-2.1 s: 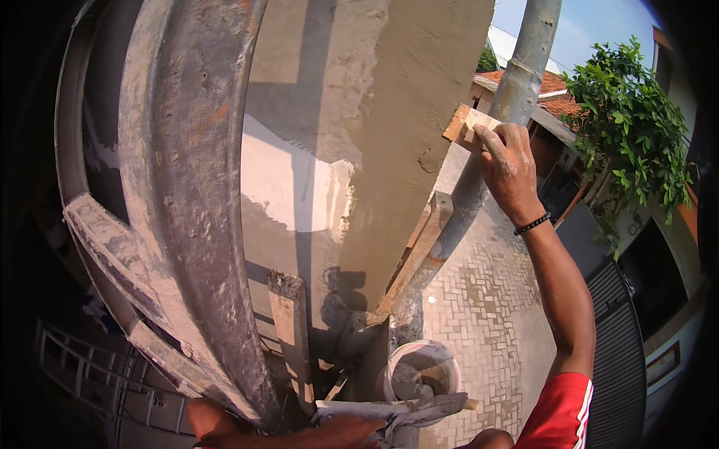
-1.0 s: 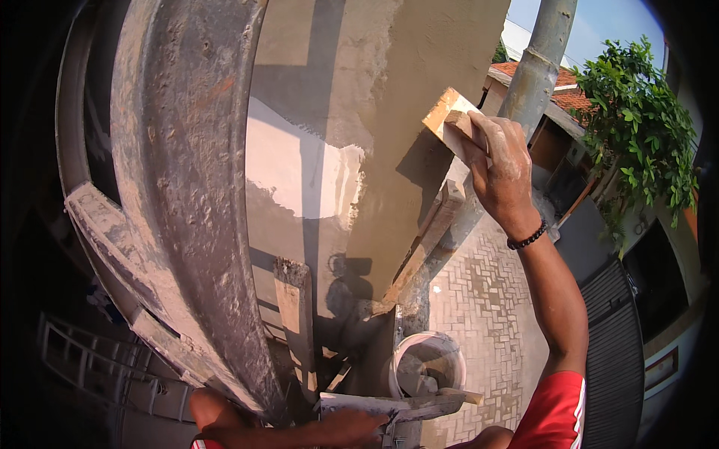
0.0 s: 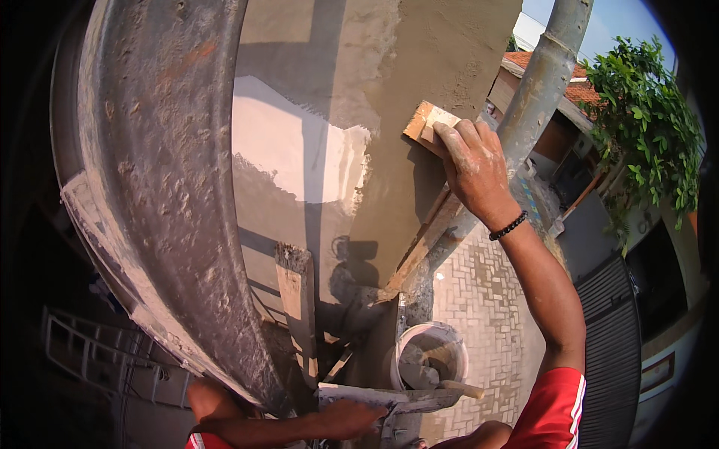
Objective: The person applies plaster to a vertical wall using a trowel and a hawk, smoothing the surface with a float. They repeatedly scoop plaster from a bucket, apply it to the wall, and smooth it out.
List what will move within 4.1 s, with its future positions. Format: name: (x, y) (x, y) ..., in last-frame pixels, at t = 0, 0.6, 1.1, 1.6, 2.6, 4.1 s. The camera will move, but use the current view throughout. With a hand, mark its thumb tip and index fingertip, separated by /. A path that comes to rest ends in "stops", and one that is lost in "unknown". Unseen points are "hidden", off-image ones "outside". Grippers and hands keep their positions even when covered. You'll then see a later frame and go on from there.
small rectangular wooden float: (434, 128) (452, 122) (480, 269) (518, 336) (451, 390) (476, 410)
long grey plastering float: (390, 400) (392, 399) (403, 393) (426, 379) (461, 340) (505, 344)
left hand: (377, 432)/(382, 415) (375, 431)/(379, 415) (383, 430)/(377, 408) (415, 410)/(420, 391) (430, 392)/(442, 369) (455, 401)/(478, 384)
right hand: (452, 153)/(442, 133) (462, 159)/(458, 131) (490, 272)/(480, 251) (535, 336)/(517, 309) (467, 385)/(455, 377) (493, 375)/(485, 357)

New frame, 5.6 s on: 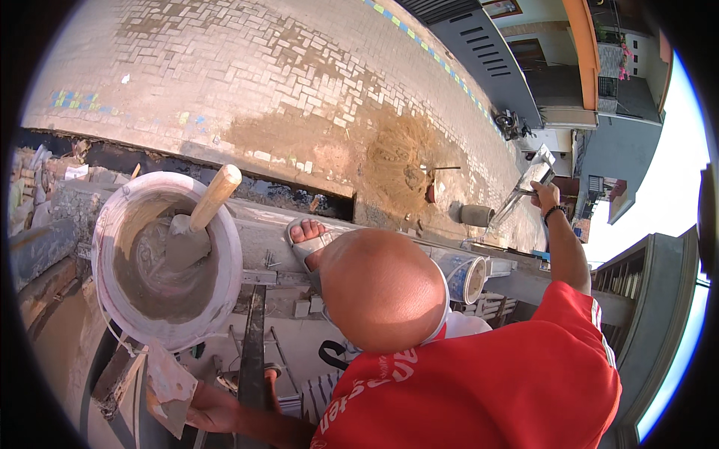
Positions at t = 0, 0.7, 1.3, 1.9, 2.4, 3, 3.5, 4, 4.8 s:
small rectangular wooden float: (169, 388) (196, 389) (211, 340) (166, 372) (198, 372) (170, 371) (177, 364) (201, 358) (196, 350)
long grey plastering float: (524, 185) hidden hidden (489, 288) hidden hidden hidden hidden hidden
wooden-handled mortar trowel: (195, 227) (195, 227) (195, 227) (195, 227) (195, 227) (194, 231) (192, 216) (188, 209) (196, 263)
left hand: (177, 409)/(151, 389) (210, 416)/(185, 406) (230, 381)/(192, 381) (178, 403)/(157, 375) (215, 411)/(177, 391) (193, 397)/(172, 384) (199, 396)/(175, 384) (197, 388)/(186, 362) (190, 385)/(161, 328)
right hand: (531, 182)/(536, 186) (430, 268)/(435, 264) (412, 251)/(406, 242) (448, 300)/(452, 300) (432, 246)/(434, 244) (220, 193)/(205, 181) (206, 200)/(201, 197) (225, 215)/(199, 212) (218, 249)/(177, 247)

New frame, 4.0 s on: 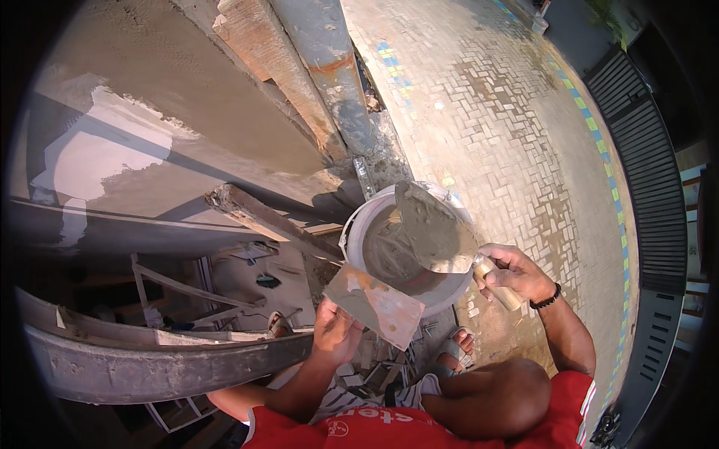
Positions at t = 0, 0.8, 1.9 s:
small rectangular wooden float: (374, 305) (390, 301) (421, 294)
wooden-handled mortar trowel: (458, 249) (426, 274) (467, 256)
left hand: (345, 307)/(357, 292) (360, 302)/(387, 266) (388, 301)/(417, 264)
right hand: (488, 280)/(473, 261) (465, 287)/(454, 259) (459, 283)/(462, 257)

